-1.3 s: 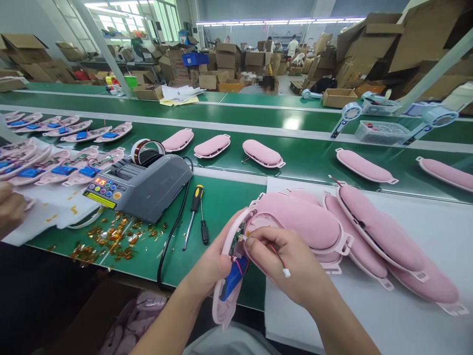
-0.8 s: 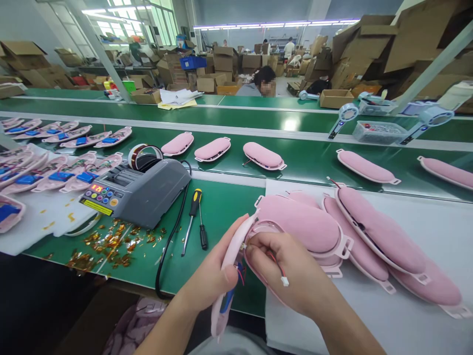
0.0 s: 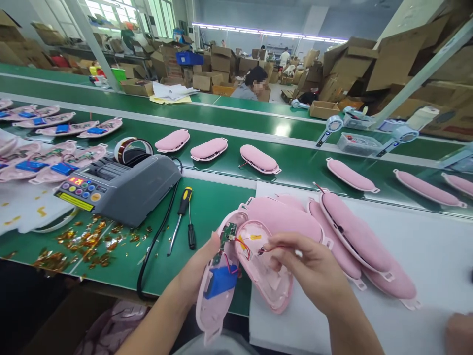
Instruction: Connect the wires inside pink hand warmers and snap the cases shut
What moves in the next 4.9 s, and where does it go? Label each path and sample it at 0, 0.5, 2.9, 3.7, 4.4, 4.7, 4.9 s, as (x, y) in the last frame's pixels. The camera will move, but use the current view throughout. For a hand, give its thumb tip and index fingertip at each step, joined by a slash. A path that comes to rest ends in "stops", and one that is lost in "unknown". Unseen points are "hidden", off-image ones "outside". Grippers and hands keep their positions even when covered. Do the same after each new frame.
pink padded case cover with wires: (264, 266) (257, 274) (251, 270) (259, 269) (258, 277) (250, 279) (250, 279)
left hand: (221, 230)/(242, 229) (223, 242)/(245, 215) unknown
right hand: (273, 246)/(269, 244) (242, 237)/(238, 248) (241, 249)/(237, 257) (272, 277)/(284, 254) (260, 296)/(260, 297) (250, 304)/(248, 302) (253, 301)/(252, 298)

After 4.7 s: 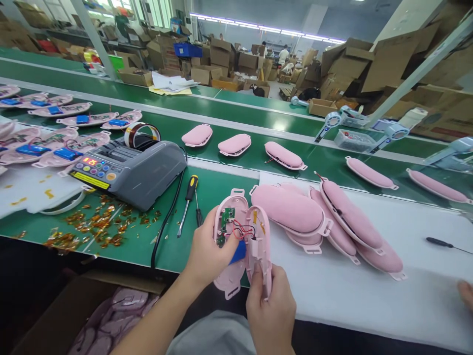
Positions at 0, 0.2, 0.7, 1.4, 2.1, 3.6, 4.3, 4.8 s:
pink case half with circuit board and blue battery: (231, 245) (229, 246) (223, 245) (221, 249) (223, 248) (220, 244) (224, 238) (258, 262)
pink padded case cover with wires: (259, 251) (260, 251) (252, 252) (246, 246) (245, 247) (240, 238) (233, 238) (284, 262)
left hand: (236, 227)/(232, 209) (228, 226)/(227, 207) (215, 233)/(232, 207) (221, 226)/(233, 217) (221, 223)/(232, 218) (224, 218)/(230, 205) (235, 230)/(237, 213) (250, 268)/(267, 236)
right hand: (261, 270)/(258, 271) (264, 268)/(262, 268) (256, 276)/(255, 252) (252, 257)/(254, 244) (245, 262)/(251, 240) (240, 244)/(240, 228) (246, 249)/(242, 230) unknown

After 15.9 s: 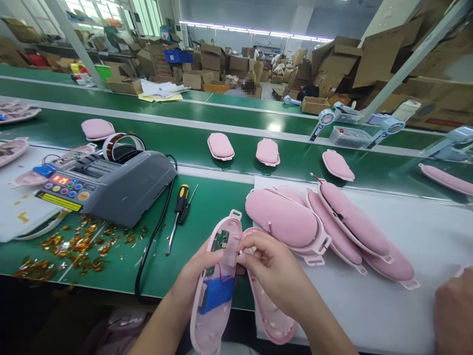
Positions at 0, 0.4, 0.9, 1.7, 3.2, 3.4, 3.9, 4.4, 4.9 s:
pink case half with circuit board and blue battery: (217, 286) (218, 285) (221, 289) (234, 288) (218, 288) (216, 289) (219, 293) (226, 296) (216, 282)
pink padded case cover with wires: (268, 286) (267, 285) (274, 289) (280, 293) (262, 294) (259, 294) (261, 297) (259, 298) (253, 291)
left hand: (226, 250)/(238, 230) (228, 250)/(237, 226) (230, 254)/(239, 225) (252, 268)/(245, 225) (227, 267)/(234, 225) (224, 266)/(233, 224) (232, 270)/(241, 225) (242, 275)/(242, 221) (223, 260)/(232, 226)
right hand: (241, 256)/(235, 256) (240, 247)/(237, 256) (237, 260)/(246, 261) (251, 261)/(250, 265) (259, 246)/(253, 249) (253, 244)/(247, 255) (243, 260)/(240, 270) (247, 261)/(254, 270) (265, 299)/(277, 267)

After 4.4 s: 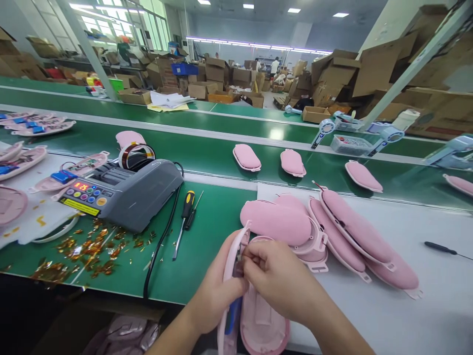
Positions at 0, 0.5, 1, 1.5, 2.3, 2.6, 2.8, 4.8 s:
pink case half with circuit board and blue battery: (233, 299) (223, 286) (218, 286) (220, 295) (212, 294) (210, 294) (212, 293) (232, 284)
pink padded case cover with wires: (265, 301) (258, 296) (263, 294) (255, 294) (249, 299) (244, 295) (242, 291) (254, 288)
left hand: (248, 278)/(247, 227) (230, 264)/(237, 231) (225, 257)/(221, 230) (225, 263)/(224, 235) (209, 269)/(232, 250) (214, 264)/(234, 260) (215, 260)/(233, 254) unknown
right hand: (253, 265)/(259, 273) (270, 304)/(281, 272) (273, 298)/(273, 271) (265, 303)/(264, 269) (249, 319)/(259, 278) (246, 290)/(249, 261) (241, 293)/(249, 259) (310, 232)/(282, 257)

